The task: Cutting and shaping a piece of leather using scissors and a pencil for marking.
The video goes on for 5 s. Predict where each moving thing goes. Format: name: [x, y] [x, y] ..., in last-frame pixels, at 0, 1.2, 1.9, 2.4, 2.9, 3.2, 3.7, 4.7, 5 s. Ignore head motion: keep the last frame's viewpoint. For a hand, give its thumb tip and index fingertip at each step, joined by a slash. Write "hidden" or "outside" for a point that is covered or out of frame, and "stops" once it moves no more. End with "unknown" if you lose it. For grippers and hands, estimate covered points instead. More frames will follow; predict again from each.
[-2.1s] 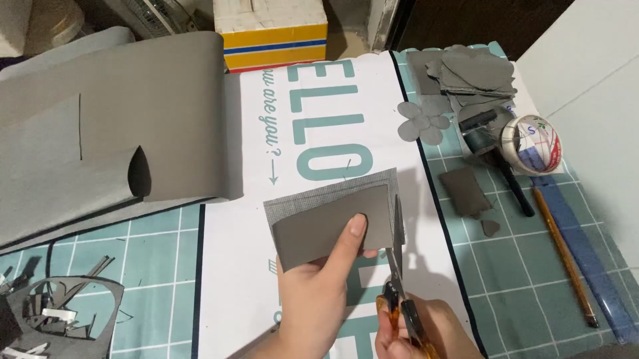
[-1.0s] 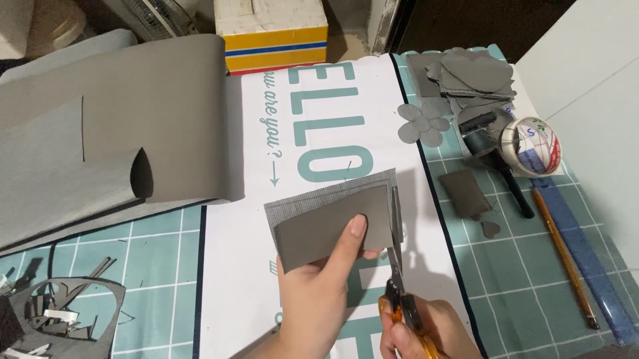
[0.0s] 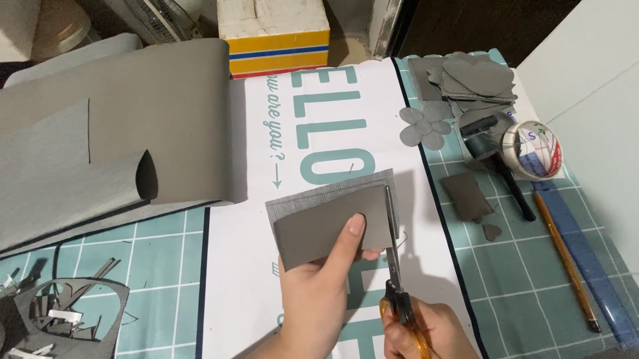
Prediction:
orange-handled scissors: [394, 277] [400, 258] [402, 260] [424, 260] [519, 237] [504, 242] [520, 233] [459, 292] [457, 294]
smooth narrow gray leather rectangle: [332, 227] [342, 233] [346, 235] [353, 236] [377, 244] [384, 247] [394, 265] [377, 233] [373, 233]
textured gray leather rectangle: [330, 201] [339, 206] [344, 206] [352, 207] [384, 214] [388, 220] [405, 240] [399, 217] [396, 217]
left hand: [357, 221]/[359, 225] [369, 229]/[370, 233] [371, 230]/[375, 235] [380, 232]/[381, 240] [394, 244]/[386, 254] [358, 216]/[384, 200] [379, 222]/[407, 218] [363, 220]/[356, 256] [357, 216]/[336, 255]
right hand: [385, 318]/[385, 328] [403, 305]/[389, 325] [390, 301]/[388, 320] [416, 294]/[405, 311] [474, 268]/[450, 264] [466, 266]/[445, 270] [463, 260]/[457, 257] [457, 330]/[476, 347] [457, 335]/[483, 352]

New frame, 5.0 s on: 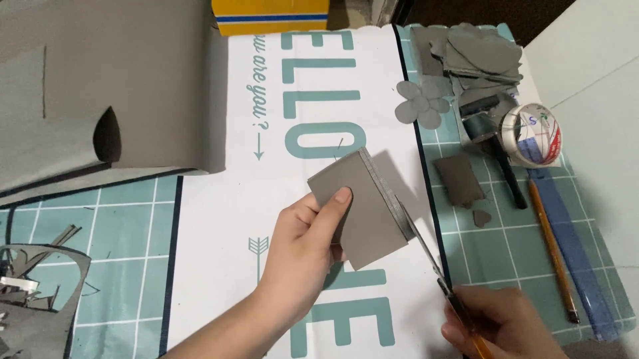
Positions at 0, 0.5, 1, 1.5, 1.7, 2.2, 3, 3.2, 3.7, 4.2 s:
orange-handled scissors: [440, 278] [441, 278] [443, 278] [436, 286] [435, 287] [429, 286] stops
left hand: [343, 191]/[317, 232] [339, 191]/[322, 232] [339, 188]/[323, 230] [344, 192]/[321, 233] [345, 193]/[325, 236] [344, 193]/[325, 238] [344, 193]/[330, 236] [345, 193]/[340, 237] [342, 191]/[324, 235] [343, 192]/[320, 236]
right hand: [437, 319]/[461, 336] [431, 323]/[455, 326] [437, 316]/[463, 327] [430, 327]/[450, 334] [428, 327]/[456, 335] [421, 326]/[440, 338] [423, 332]/[441, 344] [424, 334]/[440, 343] [428, 326]/[440, 341] [429, 325]/[441, 343]

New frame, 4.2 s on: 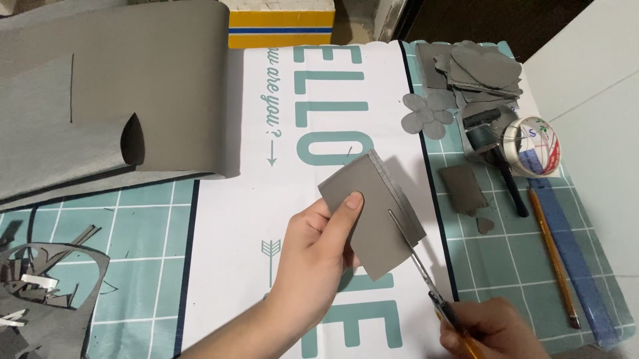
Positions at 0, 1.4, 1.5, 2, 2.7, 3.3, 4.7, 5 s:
orange-handled scissors: [432, 290] [421, 281] [421, 282] [427, 285] [427, 288] [432, 281] hidden [438, 244]
smooth narrow gray leather rectangle: [368, 217] [383, 231] [384, 232] [390, 237] [394, 242] [402, 255] [395, 228] [388, 216]
textured gray leather rectangle: [397, 193] [411, 210] [412, 211] [417, 217] [418, 224] hidden [411, 204] [397, 190]
left hand: [355, 198]/[332, 239] [369, 211]/[339, 250] [369, 211]/[340, 250] [379, 218]/[366, 257] [385, 225]/[356, 261] [395, 239]/[349, 269] [376, 211]/[400, 217] [372, 206]/[382, 200]
right hand: [434, 331]/[445, 348] [422, 327]/[432, 337] [419, 327]/[433, 338] [420, 318]/[431, 334] [419, 319]/[433, 334] [424, 309]/[435, 337] [439, 278]/[431, 261] [424, 221]/[436, 238]

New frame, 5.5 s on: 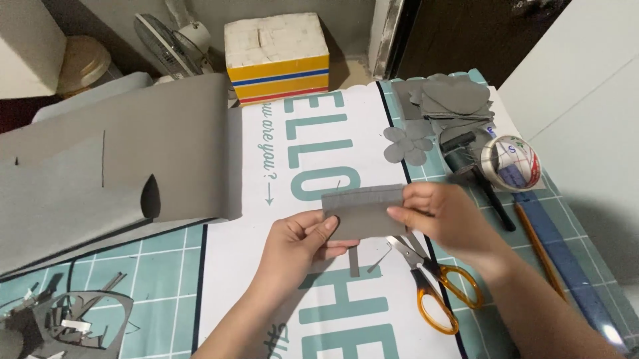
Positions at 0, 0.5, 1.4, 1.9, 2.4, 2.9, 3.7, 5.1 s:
smooth narrow gray leather rectangle: [364, 221] [429, 159] [419, 167] [413, 172] [411, 177] [409, 182] [405, 186] [353, 276]
textured gray leather rectangle: [363, 199] [443, 137] [432, 147] [424, 150] [421, 155] [414, 163] [414, 165] [347, 254]
gray leather offcut strips: [410, 224] [415, 217] [370, 255] [392, 272] [180, 299] [297, 228] [120, 349] [134, 340]
left hand: [336, 221]/[343, 226] [410, 232]/[412, 231] [363, 255]/[348, 251] [368, 280]/[376, 264] [216, 299]/[215, 292] [283, 244]/[302, 212] [144, 348]/[127, 317] [327, 295]/[307, 240]
right hand: [392, 211]/[404, 217] [462, 161]/[489, 193] [455, 172]/[467, 183] [446, 175]/[458, 179] [443, 178]/[455, 188] [439, 182]/[457, 201] [440, 184]/[458, 207] [379, 270]/[375, 245]

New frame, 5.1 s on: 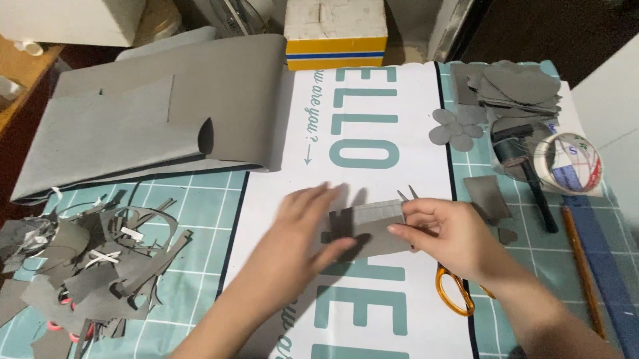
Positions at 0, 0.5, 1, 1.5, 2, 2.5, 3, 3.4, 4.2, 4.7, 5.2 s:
orange pencil: [583, 277] [583, 277] [584, 288] [624, 226] [368, 166] [359, 171] [353, 178] [351, 179] [352, 177] [351, 174] [356, 172]
smooth narrow gray leather rectangle: [371, 239] [359, 233] [280, 210] stops
textured gray leather rectangle: [369, 215] [382, 230] [370, 232] [371, 233] [369, 232] [367, 240] [374, 245] stops
left hand: [345, 242]/[335, 190] [381, 255]/[377, 228] [290, 221]/[286, 188] [394, 313]/[368, 244] [398, 303]/[373, 241] [388, 289]/[364, 235] [372, 271]/[361, 236] [374, 272]/[360, 234] [380, 282]/[363, 233] [381, 284]/[364, 232] [388, 291]/[367, 232]
right hand: [398, 233]/[399, 212] [607, 222]/[615, 226] [563, 265]/[585, 255] outside/[630, 197] [387, 154]/[371, 197] [339, 176]/[348, 210] [336, 182]/[353, 216] [336, 182]/[354, 218] [340, 182]/[358, 216] [350, 178]/[363, 213] [355, 183]/[371, 209]

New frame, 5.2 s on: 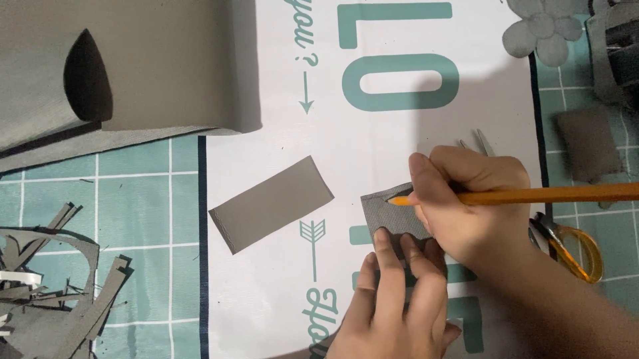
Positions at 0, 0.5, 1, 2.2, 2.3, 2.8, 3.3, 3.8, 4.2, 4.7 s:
orange pencil: [517, 196] [527, 189] [541, 189] [578, 176] [589, 176] [637, 163] [580, 247] [583, 220] [576, 218] [582, 223]
left hand: [455, 306]/[431, 235] [457, 308]/[432, 238] [455, 320]/[433, 241] [457, 320]/[438, 241] [455, 325]/[439, 242] [457, 325]/[440, 244] [474, 313]/[434, 256] [468, 302]/[437, 259] [464, 295]/[434, 264] [463, 291]/[437, 262]
right hand: [413, 158]/[455, 212] [429, 147]/[457, 206] [438, 144]/[460, 199] [457, 134]/[468, 194] [460, 133]/[469, 195] [485, 127]/[493, 184] [450, 172]/[464, 189] [457, 168]/[486, 222] [466, 166]/[501, 213] [476, 174]/[521, 213]

